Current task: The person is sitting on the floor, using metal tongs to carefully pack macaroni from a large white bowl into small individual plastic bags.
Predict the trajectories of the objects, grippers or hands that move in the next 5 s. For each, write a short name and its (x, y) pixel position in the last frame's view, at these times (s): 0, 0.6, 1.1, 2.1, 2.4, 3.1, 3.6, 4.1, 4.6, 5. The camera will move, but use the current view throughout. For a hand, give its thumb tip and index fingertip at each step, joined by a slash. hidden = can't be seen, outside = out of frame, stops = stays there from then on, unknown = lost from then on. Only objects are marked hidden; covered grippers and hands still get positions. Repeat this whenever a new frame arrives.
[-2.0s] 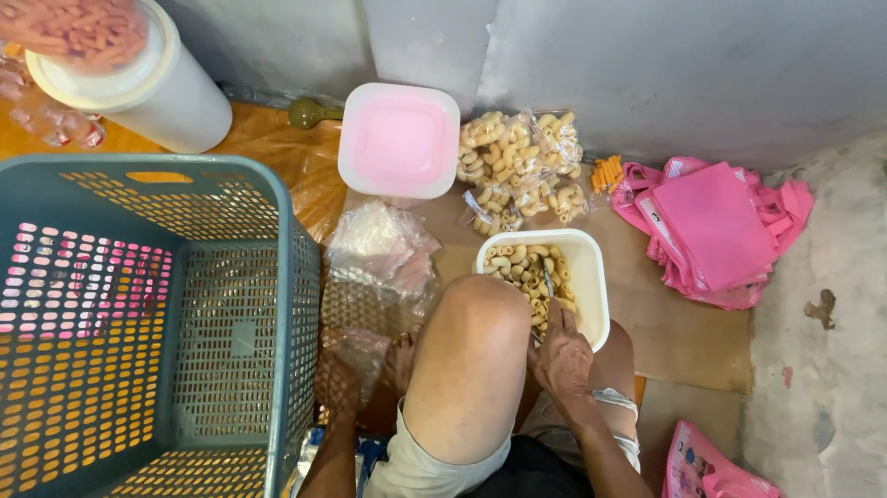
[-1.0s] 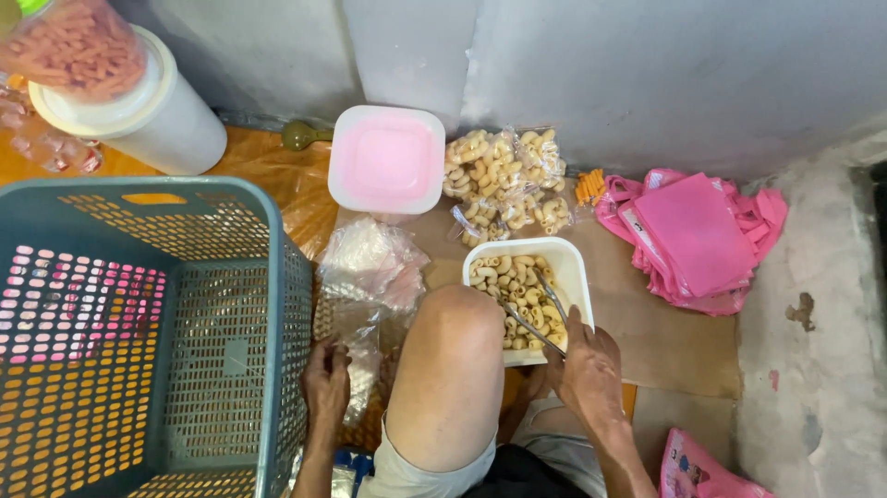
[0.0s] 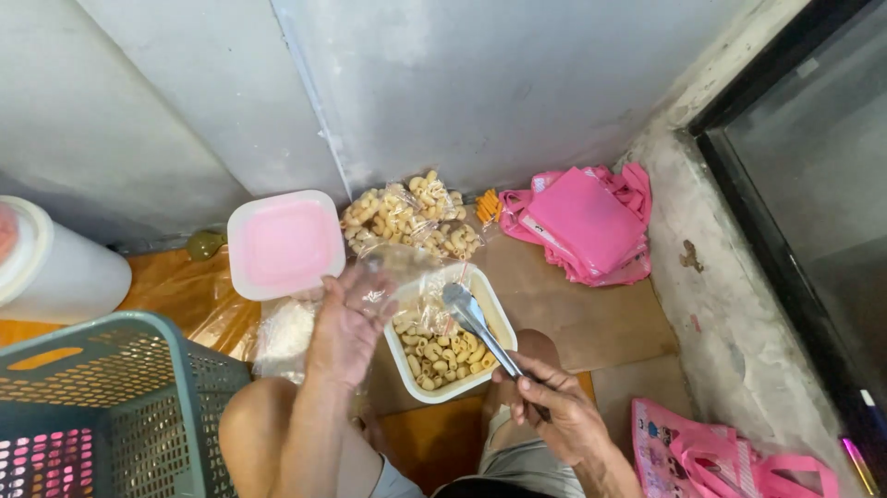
metal tongs: (491, 342) (504, 356) (476, 354) (472, 338) (435, 331) (417, 343) (422, 335) (426, 334) (430, 334) (434, 339)
small clear plastic bag for macaroni: (402, 284) (393, 309) (444, 311) (365, 317) (354, 320) stops
left hand: (324, 277)/(361, 260) (405, 311)/(397, 309) (456, 335)/(448, 315) (349, 298)/(360, 298) (337, 290)/(358, 304) (358, 297)/(365, 300) (341, 290)/(347, 301) stops
right hand: (523, 384)/(506, 357) (523, 404)/(520, 372) (490, 395)/(491, 364) (496, 366)/(489, 335) (464, 349)/(450, 330) (448, 375)/(444, 335) (458, 358)/(444, 337) (457, 360)/(442, 331) (456, 358)/(446, 330) (460, 361)/(447, 340)

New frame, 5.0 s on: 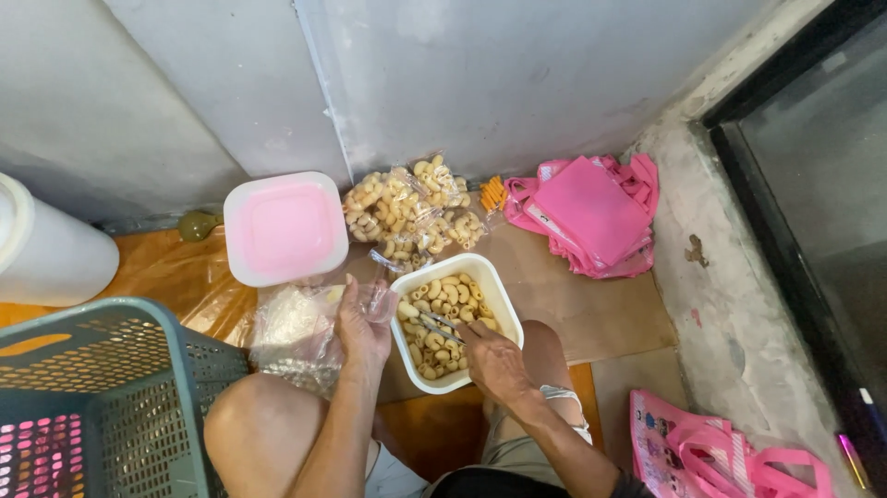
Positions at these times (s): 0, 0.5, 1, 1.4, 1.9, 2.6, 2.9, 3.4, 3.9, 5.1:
metal tongs: (443, 328) (450, 331) (441, 335) (443, 340) (448, 342) (476, 315) (484, 330) (442, 341) (449, 338) (464, 342)
small clear plastic bag for macaroni: (356, 303) (374, 297) (377, 294) (389, 294) (377, 295) (380, 298) (378, 299) (378, 294) (389, 288) (363, 296)
left hand: (350, 276)/(359, 285) (394, 285)/(401, 284) (376, 280)/(385, 272) (389, 282)/(392, 282) (377, 282)/(382, 277) (379, 280)/(389, 286) (378, 284)/(390, 279) (374, 282)/(397, 277) (390, 289)/(411, 278) (373, 286)/(371, 284)
right hand: (470, 350)/(456, 329) (491, 359)/(475, 328) (466, 369)/(467, 325) (468, 375)/(464, 334) (480, 384)/(481, 339) (491, 349)/(497, 332) (509, 368)/(508, 336) (472, 380)/(470, 340) (475, 370)/(473, 337) (504, 366)/(486, 341)

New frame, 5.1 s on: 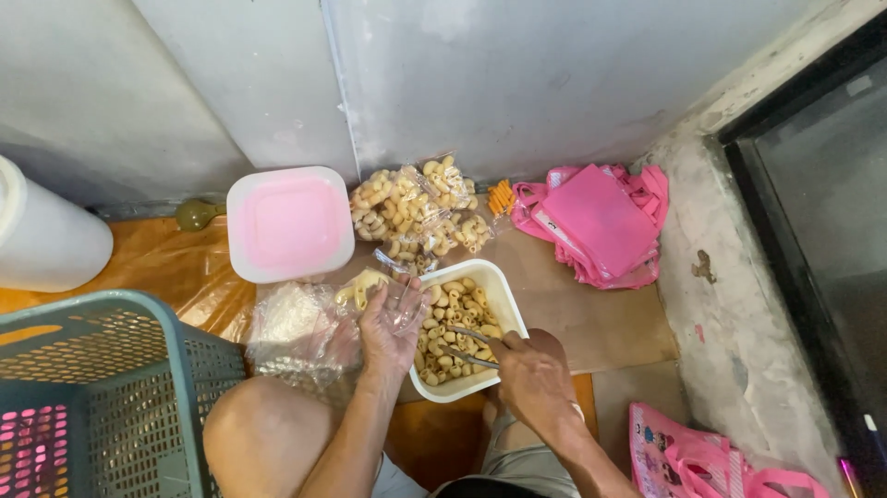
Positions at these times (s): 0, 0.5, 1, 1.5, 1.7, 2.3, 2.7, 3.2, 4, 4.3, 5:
metal tongs: (474, 347) (466, 349) (489, 349) (452, 342) (466, 348) (473, 335) (467, 340) (459, 345) (489, 348) (464, 360) (471, 345)
small clear plastic bag for macaroni: (374, 296) (373, 296) (372, 299) (376, 303) (380, 302) (392, 299) (410, 307) (399, 295) (377, 296) (378, 297) (403, 295)
left hand: (386, 287)/(383, 284) (386, 284)/(384, 282) (384, 288)/(384, 286) (385, 289)/(399, 285) (398, 296)/(394, 282) (424, 304)/(427, 286) (436, 306)/(448, 292) (406, 291)/(414, 282) (386, 287)/(389, 279) (390, 288)/(393, 283) (406, 291)/(431, 284)
right hand: (515, 374)/(497, 348) (494, 362)/(485, 352) (531, 386)/(518, 342) (494, 377)/(483, 337) (509, 385)/(493, 341) (509, 373)/(501, 336) (484, 373)/(480, 335) (478, 387)/(480, 349) (524, 390)/(518, 347) (488, 383)/(490, 368) (491, 378)/(487, 349)

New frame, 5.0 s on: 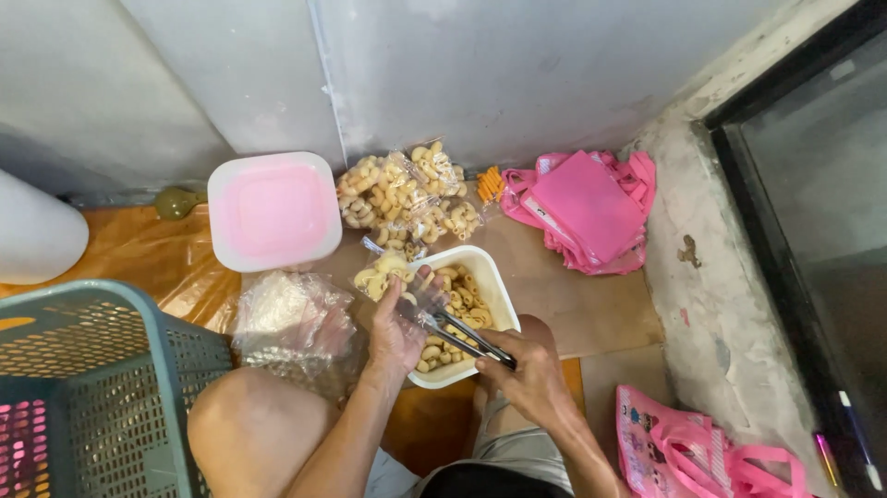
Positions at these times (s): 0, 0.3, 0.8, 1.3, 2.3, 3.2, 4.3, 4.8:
metal tongs: (463, 333) (453, 336) (447, 339) (449, 335) (447, 323) (444, 325) (472, 326) (479, 310)
small clear plastic bag for macaroni: (392, 284) (372, 283) (383, 284) (360, 284) (364, 287) (370, 281) stops
left hand: (395, 279)/(422, 271) (366, 276)/(386, 265) (400, 285)/(407, 279) (373, 271)/(381, 267) (372, 274)/(382, 263) (392, 282)/(398, 266) (391, 283)/(387, 309) (388, 285)/(395, 276)
right hand: (484, 365)/(479, 337) (485, 376)/(479, 340) (469, 371)/(463, 338) (474, 363)/(464, 336) (489, 366)/(479, 326) (481, 366)/(474, 328) (503, 360)/(498, 331) (505, 348)/(501, 326)

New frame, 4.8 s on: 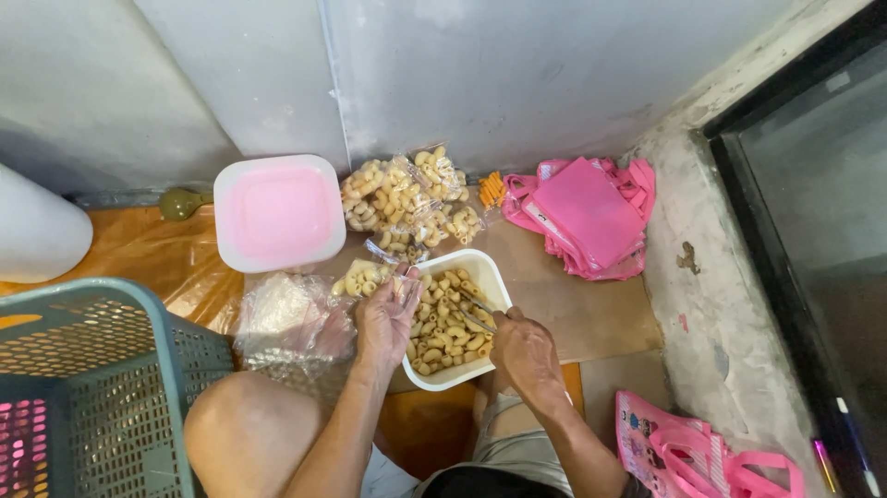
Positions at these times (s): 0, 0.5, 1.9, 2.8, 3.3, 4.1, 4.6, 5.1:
metal tongs: (478, 311) (488, 331) (456, 328) (463, 329) (450, 323) (458, 313) (483, 325) (492, 320)
left hand: (389, 284)/(396, 275) (384, 281)/(386, 295) (398, 288)/(409, 273) (393, 281)/(403, 264) (400, 280)/(415, 266) (397, 285)/(408, 267) (386, 282)/(394, 268) (382, 280)/(389, 266)
right hand: (504, 349)/(500, 327) (526, 364)/(516, 329) (497, 363)/(481, 328) (496, 359)/(485, 323) (500, 354)/(475, 318) (495, 344)/(482, 307) (514, 352)/(503, 331) (517, 352)/(505, 323)

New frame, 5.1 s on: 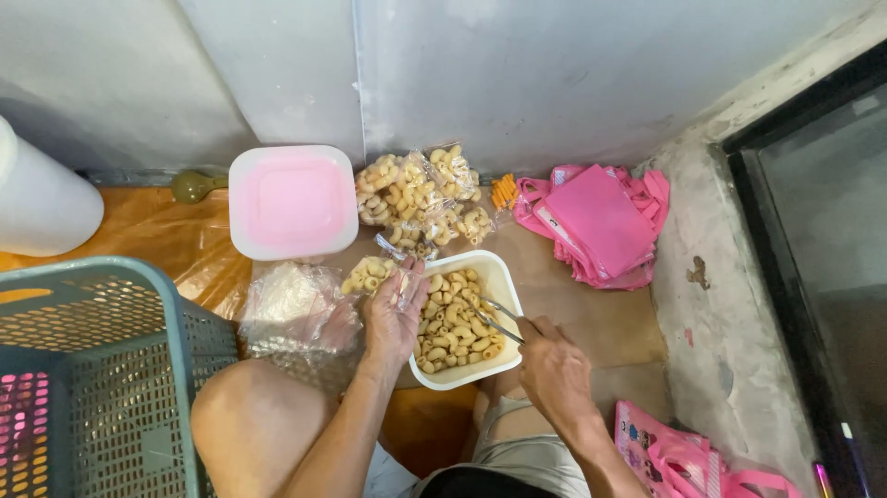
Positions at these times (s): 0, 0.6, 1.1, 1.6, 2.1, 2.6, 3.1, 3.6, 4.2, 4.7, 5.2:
metal tongs: (499, 321) (460, 317) (482, 313) (461, 354) (461, 354) (461, 354) (461, 354) (461, 354) hidden hidden hidden
small clear plastic bag for macaroni: (377, 279) (383, 282) (376, 280) (402, 285) (436, 288) (485, 367) (489, 359) (489, 348) (486, 360) (484, 364) (482, 366)
left hand: (397, 276)/(403, 262) (383, 271)/(403, 263) (383, 272)/(402, 264) (410, 277)/(426, 273) (377, 297)/(413, 264) (498, 341)/(499, 338) (499, 333)/(500, 325) (499, 348)/(491, 334) (496, 362)/(491, 345) stops
right hand: (530, 355)/(518, 326) (492, 359)/(487, 320) (507, 351)/(513, 318) (457, 305)/(453, 297) (483, 296)/(479, 301) (508, 342)/(507, 329) (517, 332)/(524, 326) (524, 331)/(529, 323) (505, 348)/(508, 326) (514, 348)/(516, 342) (504, 358)/(500, 353)

